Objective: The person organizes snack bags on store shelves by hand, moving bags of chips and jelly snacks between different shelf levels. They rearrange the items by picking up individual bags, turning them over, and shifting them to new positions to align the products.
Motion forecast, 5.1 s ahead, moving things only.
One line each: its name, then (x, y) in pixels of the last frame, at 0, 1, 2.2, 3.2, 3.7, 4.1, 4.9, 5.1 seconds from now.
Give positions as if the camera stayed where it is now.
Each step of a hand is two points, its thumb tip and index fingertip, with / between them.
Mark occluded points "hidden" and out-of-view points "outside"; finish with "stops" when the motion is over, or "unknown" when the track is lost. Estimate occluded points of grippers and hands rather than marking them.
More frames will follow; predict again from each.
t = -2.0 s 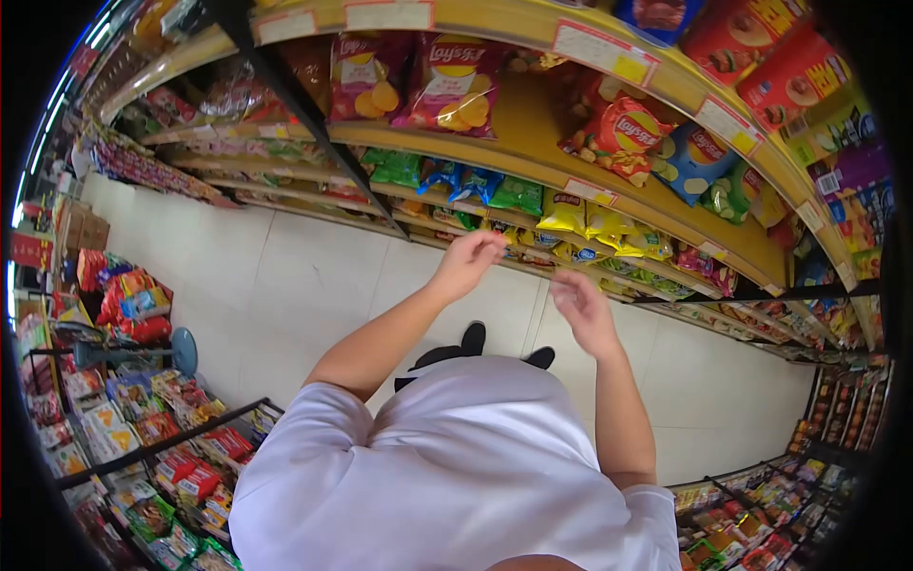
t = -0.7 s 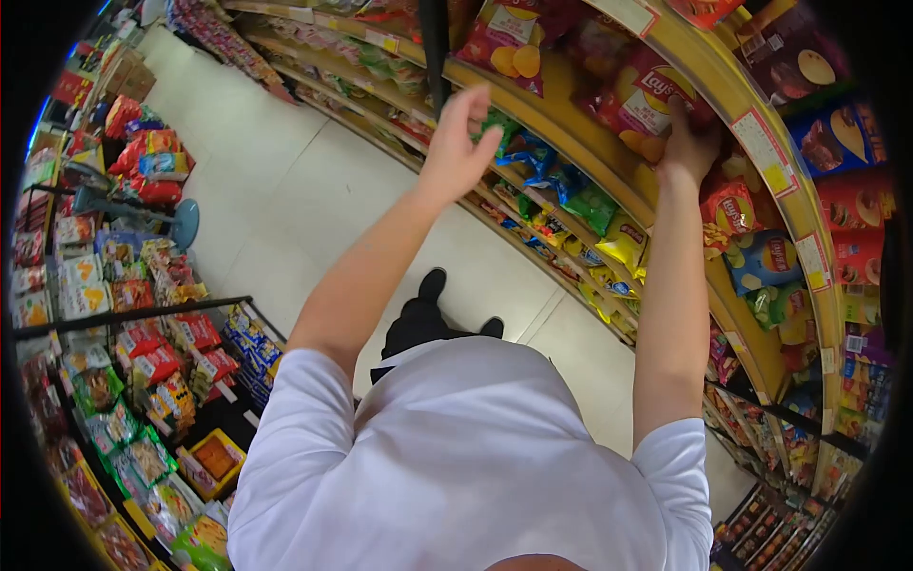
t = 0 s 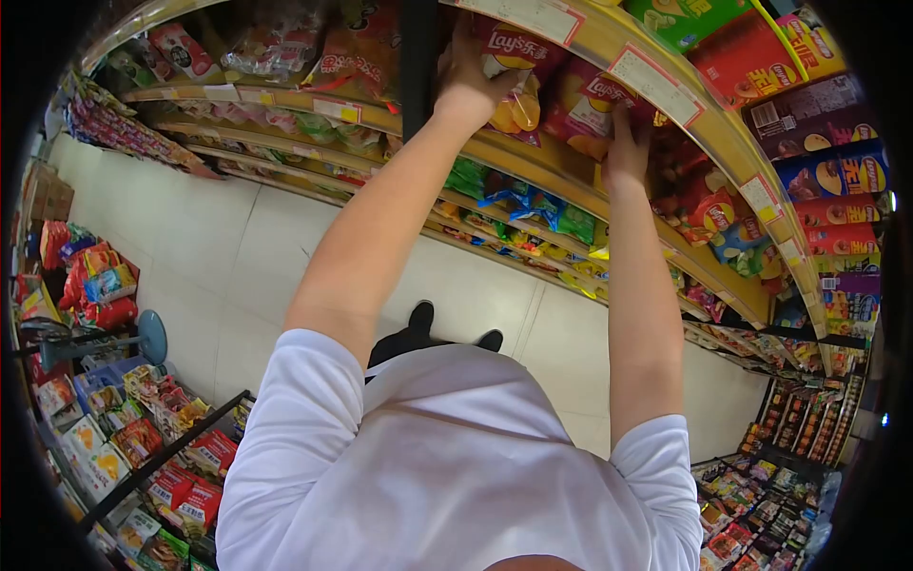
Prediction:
maroon Lay's chip bag: (511, 74) (493, 69) (484, 67) (486, 83) stops
left hand: (516, 71)/(476, 20) (513, 103)/(515, 49) (531, 176)/(539, 127) (287, 398)/(288, 399) (398, 364)/(403, 351) (227, 346)/(226, 352) (332, 113)/(344, 76) (328, 118)/(345, 78)
right hand: (622, 105)/(629, 103) (615, 117)/(628, 112) (547, 286)/(547, 270) (507, 415)/(509, 414) (500, 363)/(500, 358) (412, 343)/(419, 336) (415, 342)/(422, 337) (403, 308)/(409, 303)

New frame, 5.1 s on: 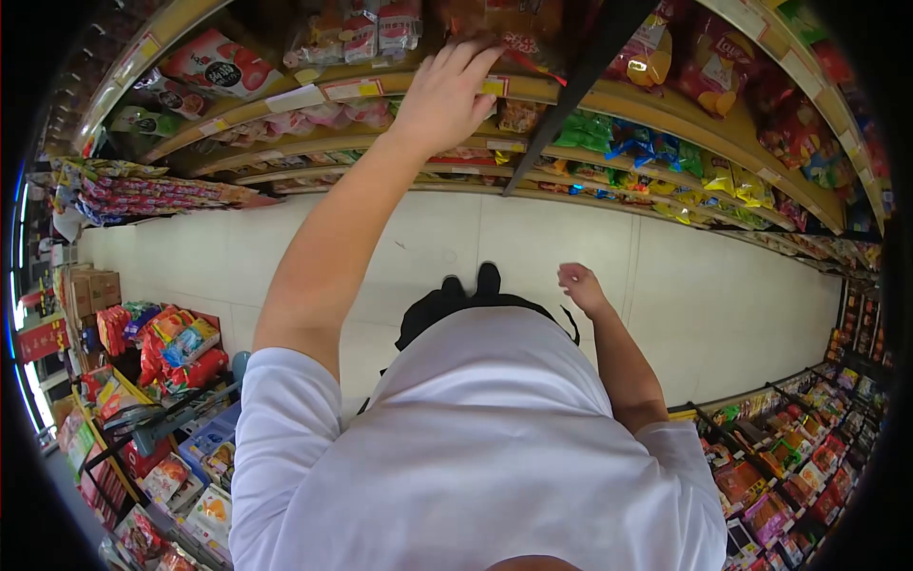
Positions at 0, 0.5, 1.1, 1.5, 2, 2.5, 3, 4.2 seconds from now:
red-orange jelly snack bag: (502, 29) (489, 23) (473, 14) (460, 0) (495, 8) outside (508, 9) (508, 9)
clear bag of jelly cups: (357, 29) (357, 29) (357, 29) (357, 29) (357, 29) (357, 29) (337, 23) (327, 19)
left hand: (487, 94)/(502, 47) (483, 107)/(496, 52) (428, 33)/outside (428, 26)/outside (474, 47)/outside (438, 90)/(426, 40) (337, 66)/(322, 40) (328, 83)/(319, 53)
right hand: (559, 275)/(559, 269) outside (448, 16)/outside (453, 14)/outside outside (429, 7)/outside (361, 11)/outside outside

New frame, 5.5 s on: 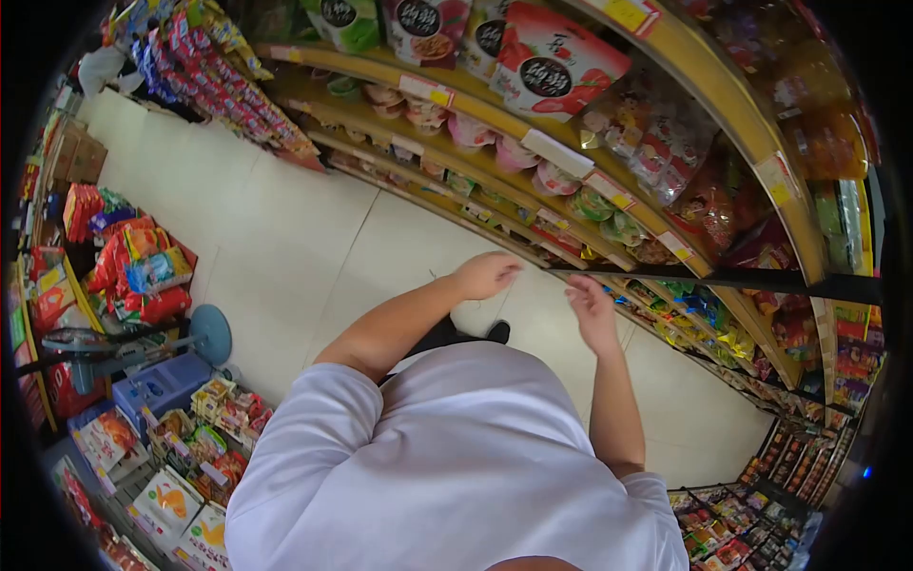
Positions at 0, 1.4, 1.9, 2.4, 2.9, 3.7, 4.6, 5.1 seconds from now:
red and white jelly pouch: (552, 67) (557, 68) (588, 101) (571, 86) (570, 83) (543, 68) (549, 133) (539, 62)
purple and white jelly pouch: (422, 24) (422, 24) (422, 24) (422, 24) (422, 24) (422, 24) (422, 24) (428, 7)
left hand: (510, 280)/(516, 270) (499, 93)/(493, 52) (508, 127)/(514, 70) (490, 126)/(509, 86) outside (298, 8)/outside (523, 36)/(529, 26) outside
right hand: (574, 295)/(573, 279) (588, 107)/(594, 106) (596, 122)/(597, 120) (587, 123)/(594, 114) (590, 111)/(608, 103) (559, 93)/(564, 93) (579, 149)/(589, 140) (565, 90)/(575, 93)

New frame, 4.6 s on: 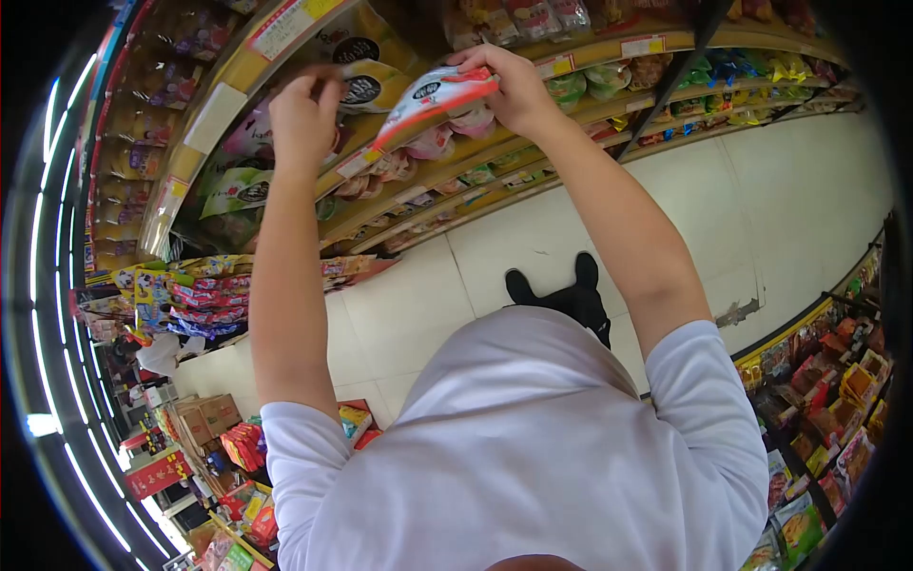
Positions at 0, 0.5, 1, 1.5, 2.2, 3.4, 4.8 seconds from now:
red and white jelly pouch: (432, 100) (372, 70) (375, 63) (381, 56) (383, 61) (383, 64) (390, 62)
purple and white jelly pouch: (254, 131) (281, 130) (273, 141) (273, 141) hidden (287, 149) (292, 126)
left hand: (336, 78)/(333, 67) (295, 78)/(295, 64) (307, 150)/(311, 133) (390, 133)/(375, 104) (312, 163)/(296, 144) (273, 150)/(264, 141) (341, 131)/(339, 108)
right hand: (470, 80)/(464, 67) (413, 60)/(424, 51) (415, 56)/(414, 34) (432, 53)/(430, 41) (442, 47)/(439, 29) (430, 32)/(409, 19) (416, 31)/(415, 31)

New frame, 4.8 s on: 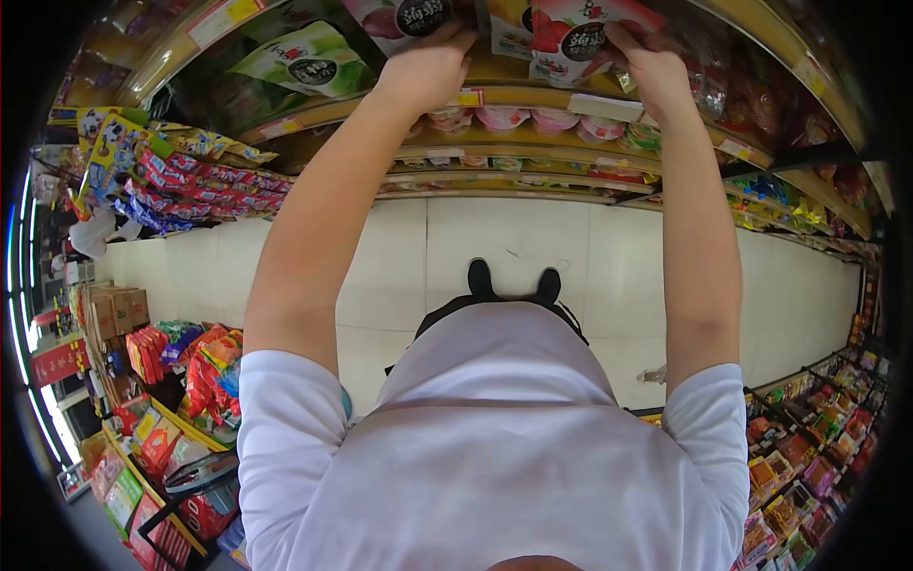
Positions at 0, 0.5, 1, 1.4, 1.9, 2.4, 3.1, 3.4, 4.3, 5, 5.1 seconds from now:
red and white jelly pouch: (585, 36) (570, 33) (608, 37) (565, 20) (560, 30) (577, 27) stops
yellow and white jelly pouch: (511, 26) (496, 25) (486, 12) (488, 8) (475, 9) stops
purple and white jelly pouch: (414, 20) (386, 18) stops
left hand: (463, 58)/(475, 34) (478, 46)/(469, 24) (449, 30)/(444, 35) (468, 59)/(447, 43) (518, 60)/(506, 46) (529, 77)/(526, 58) (320, 108)/(261, 104) (327, 79)/(261, 67) (316, 210)/(313, 197) (393, 365)/(391, 360) (389, 327)/(387, 317)
right hand: (614, 26)/(603, 22) (593, 28)/(597, 23) (630, 33)/(618, 27) (584, 38)/(603, 31) (602, 52)/(601, 48) (606, 51)/(614, 30) (567, 248)/(561, 237) (527, 266)/(524, 253) (565, 291)/(564, 284) (574, 291)/(574, 286) (542, 278)/(542, 271)

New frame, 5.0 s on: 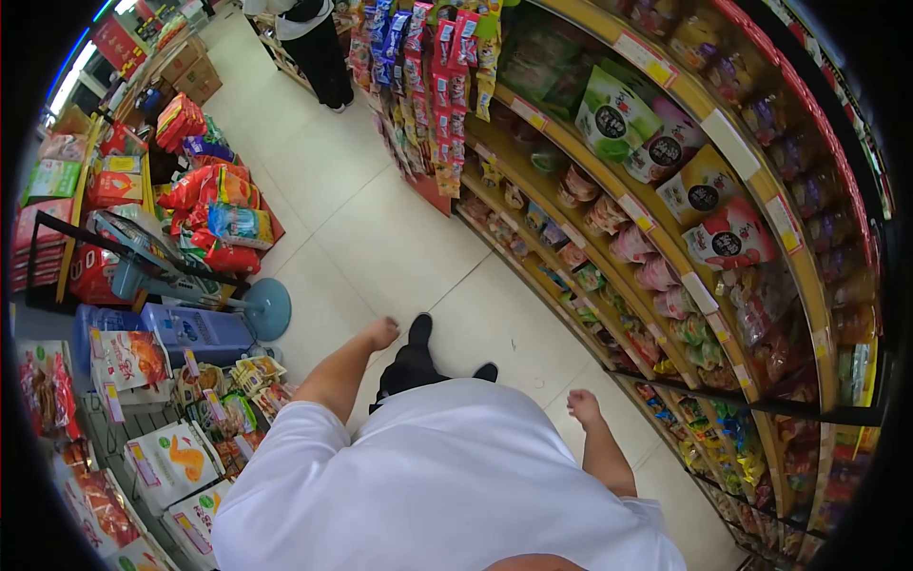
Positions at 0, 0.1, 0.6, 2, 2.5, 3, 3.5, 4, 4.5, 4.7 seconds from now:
left hand: (399, 334)/(396, 330) (434, 305)/(434, 298) (343, 291)/(343, 288) (394, 351)/(394, 348) (499, 134)/(500, 117) (503, 120)/(504, 105) (525, 150)/(533, 126) (528, 166)/(534, 147) (539, 170)/(544, 148) (534, 151)/(532, 136)
right hand: (567, 397)/(567, 394) (559, 369)/(560, 365) (499, 346)/(504, 342) (461, 448)/(463, 448) (439, 387)/(439, 384) (436, 410)/(436, 411) (433, 392)/(433, 391) (431, 412)/(432, 411) (432, 401)/(432, 399) (432, 410)/(432, 408)

